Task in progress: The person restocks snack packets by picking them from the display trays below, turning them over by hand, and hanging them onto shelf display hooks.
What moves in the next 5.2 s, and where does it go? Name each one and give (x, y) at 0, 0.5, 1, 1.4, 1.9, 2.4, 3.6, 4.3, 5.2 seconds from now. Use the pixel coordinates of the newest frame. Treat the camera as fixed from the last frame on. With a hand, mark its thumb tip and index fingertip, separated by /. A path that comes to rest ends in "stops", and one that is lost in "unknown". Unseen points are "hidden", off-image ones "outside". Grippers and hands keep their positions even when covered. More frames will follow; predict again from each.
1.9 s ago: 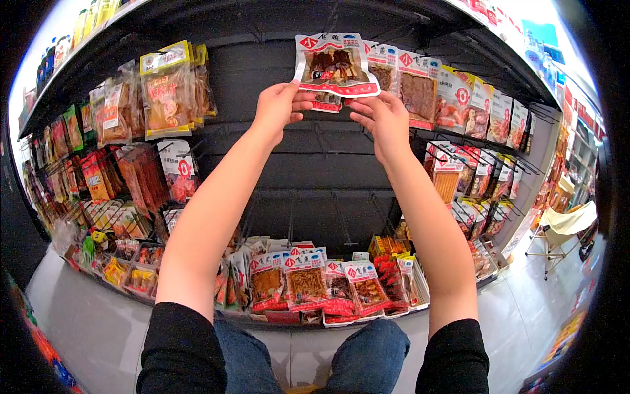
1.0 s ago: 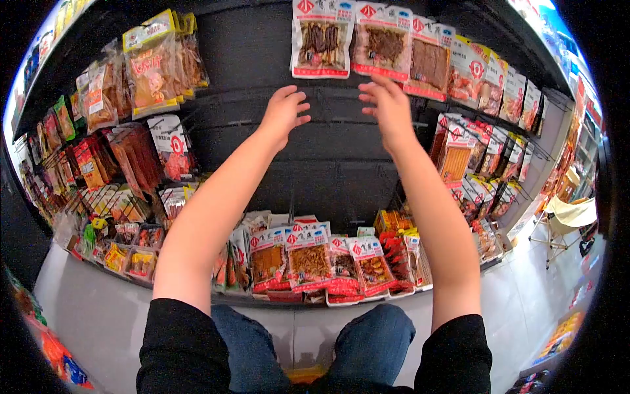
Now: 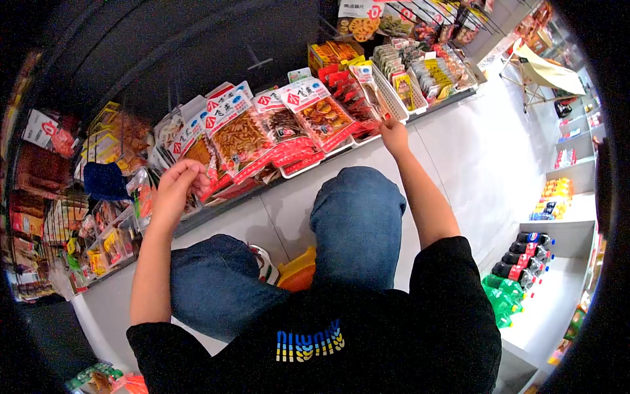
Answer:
white and red meat skewer packet: (372, 95) (373, 85) (371, 82) (361, 79) (312, 98) (278, 143) (148, 126) (163, 131) (162, 137)
left hand: (194, 164)/(202, 167) (267, 146)/(274, 147) (328, 117)/(333, 118) (334, 108)/(336, 110) (304, 113)/(310, 112) (281, 163)/(280, 154) (139, 144)/(145, 129) (169, 153)/(174, 145) (174, 159)/(177, 149)
right hand: (380, 122)/(382, 122) (383, 113)/(386, 110) (378, 107)/(379, 108) (359, 108)/(363, 105) (320, 128)/(318, 121) (295, 162)/(298, 155) (193, 98)/(197, 95) (229, 85)/(219, 94) (227, 92)/(217, 102)

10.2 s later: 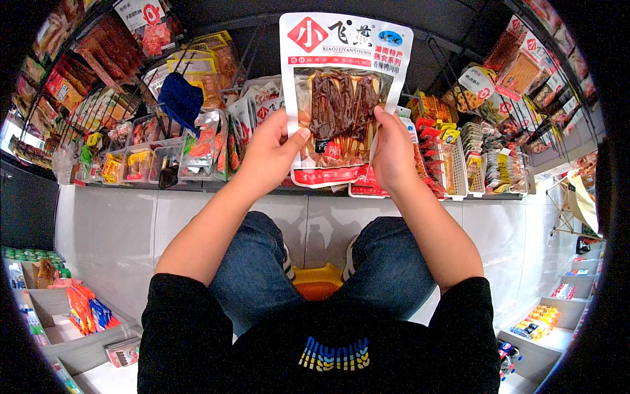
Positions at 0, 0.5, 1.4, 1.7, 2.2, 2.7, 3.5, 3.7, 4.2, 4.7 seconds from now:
white and red meat skewer packet: (342, 102) (342, 102) (339, 105) (337, 107) (335, 111) (334, 114) (331, 119) stops
left hand: (307, 129)/(309, 120) (307, 127)/(309, 119) (305, 124)/(309, 115) (273, 98)/(280, 100) (273, 102)/(282, 103) (272, 109)/(282, 108) (279, 116)/(303, 102) (279, 118)/(305, 101) (277, 122)/(307, 108) (282, 126)/(305, 125)

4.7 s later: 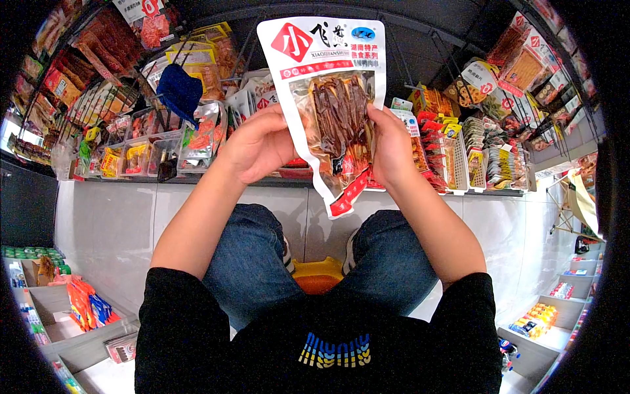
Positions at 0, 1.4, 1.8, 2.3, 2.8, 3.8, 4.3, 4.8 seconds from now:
white and red meat skewer packet: (332, 113) (351, 95) (429, 114) (439, 122) (439, 121) (434, 121) stops
left hand: (283, 115)/(307, 114) (276, 109)/(275, 102) (277, 115)/(276, 107) (280, 115)/(277, 109) (282, 111)/(281, 109) (284, 104)/(291, 104) (289, 104)/(298, 100) (294, 110)/(302, 100)
right hand: (371, 103)/(358, 99) (385, 97)/(374, 90) (399, 104)/(379, 113) (403, 109)/(388, 124) (403, 109)/(388, 123) (403, 109)/(382, 124) (397, 109)/(380, 126) (393, 109)/(380, 126)

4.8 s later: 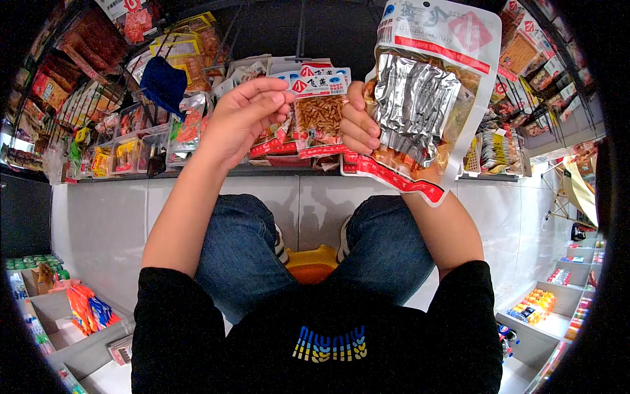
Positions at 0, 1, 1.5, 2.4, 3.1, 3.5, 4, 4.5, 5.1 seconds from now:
left hand: (277, 93)/(285, 83) (280, 96)/(289, 83) (279, 94)/(287, 87) (274, 89)/(283, 85) (281, 93)/(288, 90) (283, 96)/(290, 96) (287, 106)/(297, 110) (294, 115)/(301, 111) (282, 115)/(303, 112)

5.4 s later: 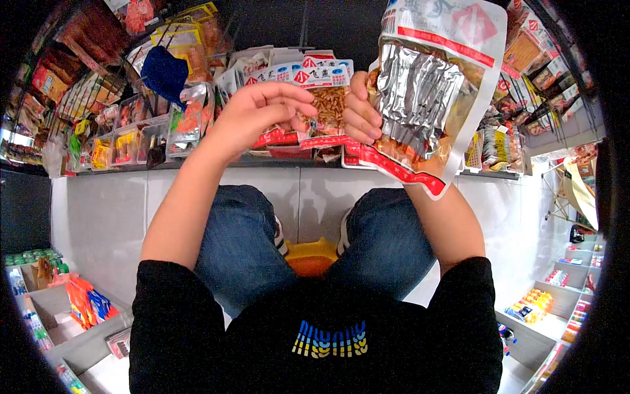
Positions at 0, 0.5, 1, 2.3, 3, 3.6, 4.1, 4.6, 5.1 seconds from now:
white and red meat skewer packet: (426, 94) (341, 78) (316, 76) hidden hidden hidden hidden outside outside
left hand: (292, 104)/(309, 97) (277, 69)/(303, 89) (279, 82)/(288, 77) outside unknown
right hand: (390, 80)/(369, 96) (365, 71)/(345, 72) (367, 65)/(353, 67) outside unknown

